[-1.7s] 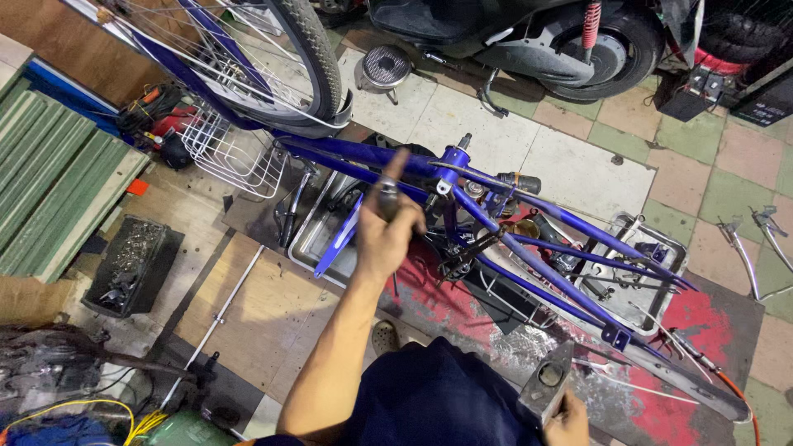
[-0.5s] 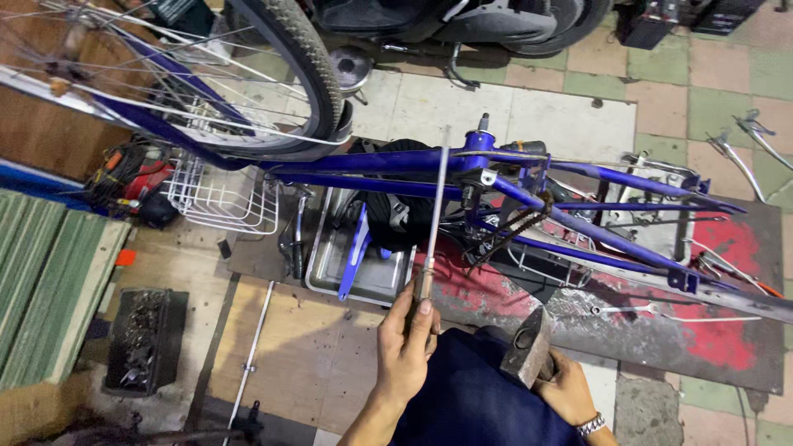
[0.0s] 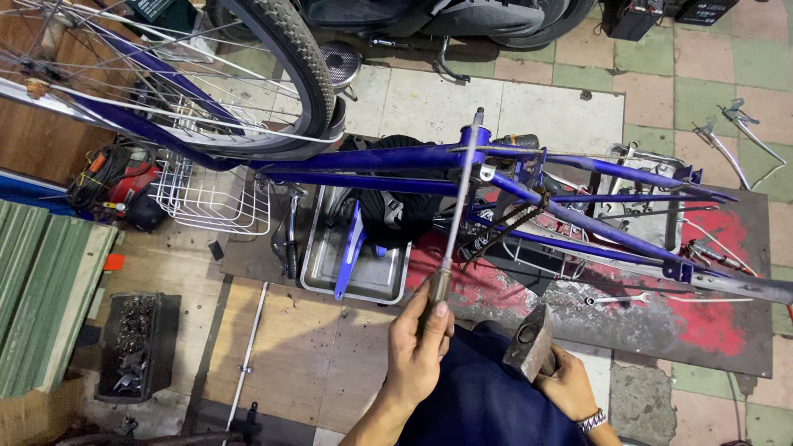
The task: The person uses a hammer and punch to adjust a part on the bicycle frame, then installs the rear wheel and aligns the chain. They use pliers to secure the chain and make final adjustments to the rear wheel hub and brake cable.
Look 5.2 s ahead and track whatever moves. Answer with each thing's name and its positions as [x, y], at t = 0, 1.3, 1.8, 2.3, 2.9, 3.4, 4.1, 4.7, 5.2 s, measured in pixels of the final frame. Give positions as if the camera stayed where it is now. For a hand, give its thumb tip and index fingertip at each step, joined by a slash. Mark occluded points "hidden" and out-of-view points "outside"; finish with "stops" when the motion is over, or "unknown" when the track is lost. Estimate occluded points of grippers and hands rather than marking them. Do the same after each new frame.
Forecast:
hammer with wooden handle: [533, 348] [548, 341] [634, 320] [646, 302] [652, 287] [769, 269] outside [743, 300] [718, 289]
long screwdriver used as a punch: [451, 242] [368, 337] [577, 284] [476, 245] [483, 186] [461, 162] [445, 174] [438, 176] [439, 160]
left hand: [440, 307]/[442, 272] [416, 309]/[390, 292] [681, 312]/[645, 319] [540, 207]/[501, 233] [561, 180]/[518, 198] [520, 166]/[476, 188] [496, 180]/[466, 198] [489, 177]/[469, 191] [484, 166]/[459, 188]
right hand: [532, 374]/[539, 347] [554, 365]/[553, 336] [627, 328]/[615, 308] [629, 314]/[621, 287] [623, 294]/[620, 280] [708, 304]/[696, 276] [743, 344]/[745, 304] [643, 322]/[657, 249] [619, 306]/[633, 211]

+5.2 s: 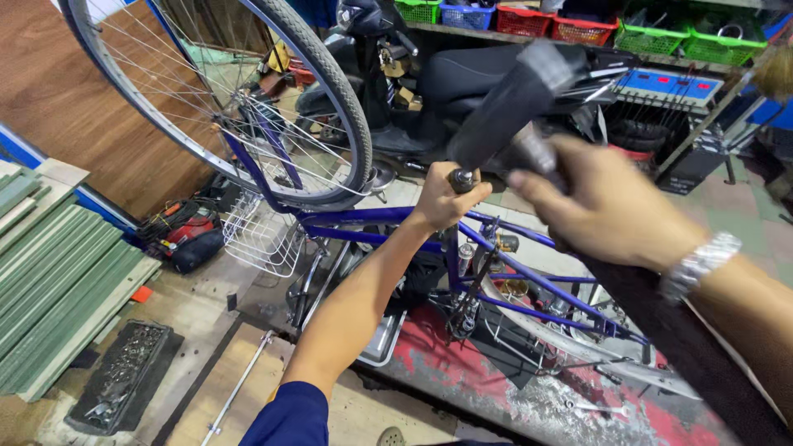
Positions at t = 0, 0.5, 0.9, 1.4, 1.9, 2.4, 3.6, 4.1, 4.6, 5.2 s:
hammer with wooden handle: [564, 192] [612, 321] [663, 354] [682, 348] [665, 343] [653, 344] [672, 324] [651, 322] [658, 332] [744, 290]
long screwdriver used as a punch: [460, 182] [502, 299] [537, 274] [563, 259] [564, 239] [564, 237] [561, 233] [560, 229] [560, 229] [575, 213]
left hand: [486, 189]/[470, 201] [532, 338]/[538, 321] [571, 320]/[576, 302] [594, 302]/[601, 284] [604, 271]/[609, 253] [606, 268]/[607, 252] [602, 260]/[601, 247] [601, 256]/[598, 243] [597, 254]/[594, 243] [614, 227]/[604, 215]
right hand: [516, 186]/[534, 167] [594, 315]/[617, 336] [654, 346]/[648, 336] [683, 339]/[662, 327] [674, 340]/[647, 327] [662, 332]/[639, 331] [683, 312]/[655, 309] [658, 310]/[630, 315] [664, 319]/[640, 314] [733, 284]/[717, 281]

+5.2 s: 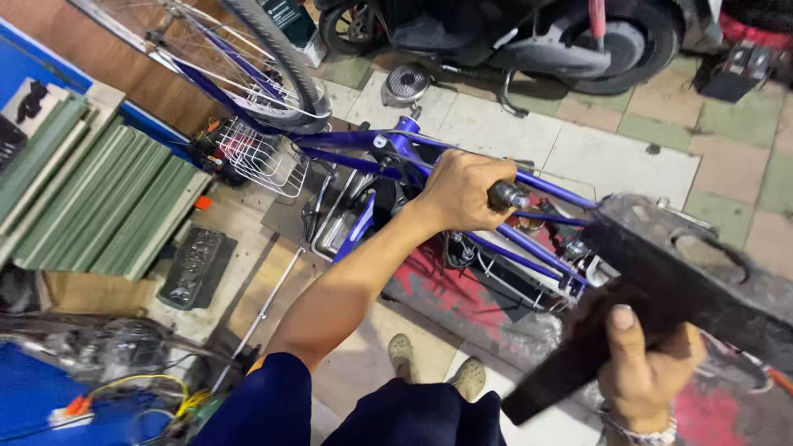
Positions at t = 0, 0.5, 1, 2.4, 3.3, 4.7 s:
hammer with wooden handle: [632, 316] [556, 290] [470, 282] [413, 157] [410, 99] [389, 307]
long screwdriver used as a punch: [465, 183] [456, 181] [426, 184] [350, 130] [336, 118] [308, 275]
left hand: [513, 204]/[501, 188] [496, 189]/[476, 182] [452, 194]/[437, 178] [361, 138]/[354, 139] [348, 129]/[334, 141] [302, 285]/[308, 289]
right hand: [614, 307]/[609, 295] [564, 276]/[575, 247] [499, 275]/[515, 268] [321, 170]/[363, 160] [249, 135]/[301, 103] [423, 355]/[426, 357]

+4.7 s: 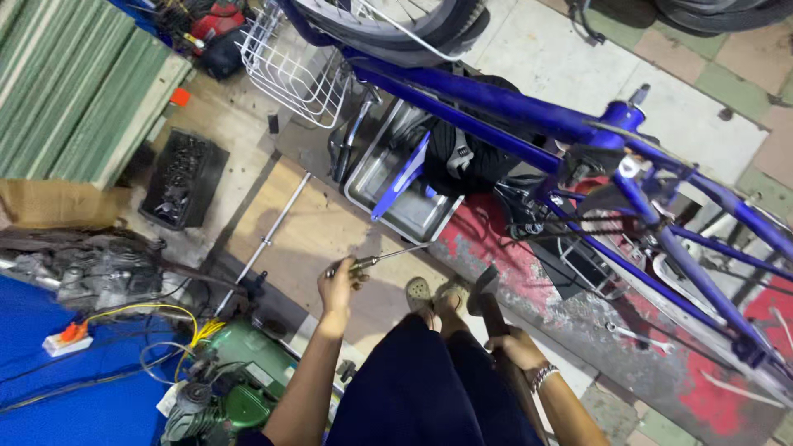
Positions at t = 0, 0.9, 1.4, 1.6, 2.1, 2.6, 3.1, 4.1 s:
hammer with wooden handle: [498, 328] [416, 229] [415, 211] [433, 214] [470, 246] stops
long screwdriver used as a punch: [369, 260] [396, 178] [410, 170] [415, 167] hidden hidden hidden hidden
left hand: [351, 262]/[356, 265] [395, 203]/[391, 198] [406, 239]/[410, 237] [485, 243]/[488, 239] [539, 302]/[539, 295] [611, 442]/[608, 430] outside outside
right hand: [492, 348]/[492, 346] [408, 209]/[416, 206] [402, 209]/[416, 207] [425, 227]/[425, 223] [593, 381]/[585, 371] [607, 406]/[602, 393] outside outside

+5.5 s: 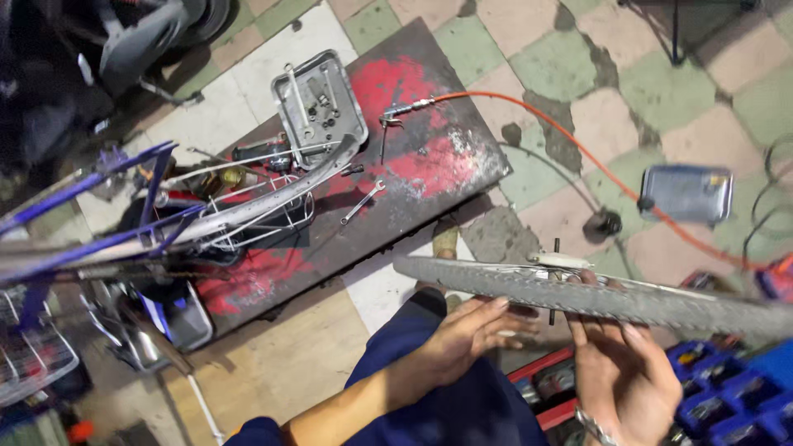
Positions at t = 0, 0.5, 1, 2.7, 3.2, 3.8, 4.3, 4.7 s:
rear bicycle wheel: [570, 291] [553, 147] [525, 65] outside [437, 25] [430, 18] outside outside
small axle nut: hidden hidden hidden hidden hidden [361, 80] [452, 47] [469, 53]
left hand: [499, 302]/[524, 306] [578, 157]/[571, 150] [544, 57]/[532, 68] outside outside/[458, 26] outside/[447, 28] outside/[425, 1] outside
right hand: [630, 327]/[617, 285] [684, 248]/[658, 188] [678, 156]/[636, 129] [440, 8]/[432, 7] [384, 95]/[372, 97] [367, 85]/[364, 83] [450, 44]/[448, 49] [465, 49]/[463, 56]

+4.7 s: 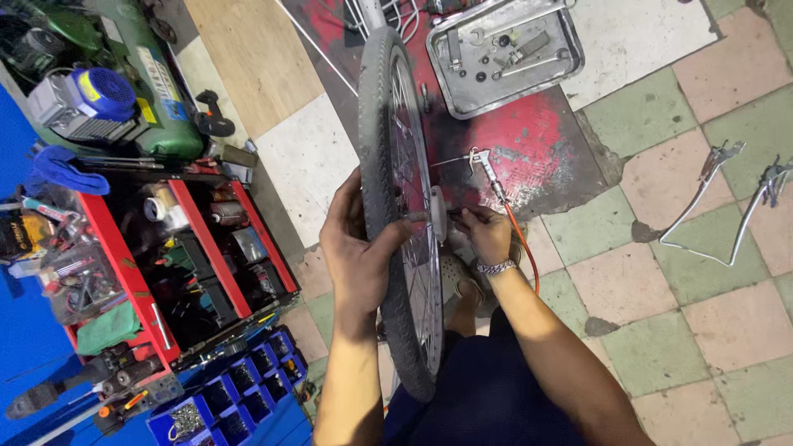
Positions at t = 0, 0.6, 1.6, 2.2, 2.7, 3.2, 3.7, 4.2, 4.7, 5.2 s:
rear bicycle wheel: [404, 217] [413, 233] [405, 237] [403, 246] [407, 257] [387, 240] [432, 212] [594, 237] outside outside
left hand: [407, 224]/[370, 166] [409, 229]/[380, 171] [405, 228]/[374, 169] [401, 235]/[370, 176] [405, 240]/[371, 180] [413, 314]/[385, 264] [427, 372]/[404, 303] unknown
right hand: [466, 211]/[463, 208] [472, 219]/[472, 211] [474, 217]/[477, 210] [465, 214]/[469, 207] [469, 205]/[470, 216] [477, 236]/[473, 235] [470, 238]/[471, 219] [643, 236]/[641, 160] outside outside

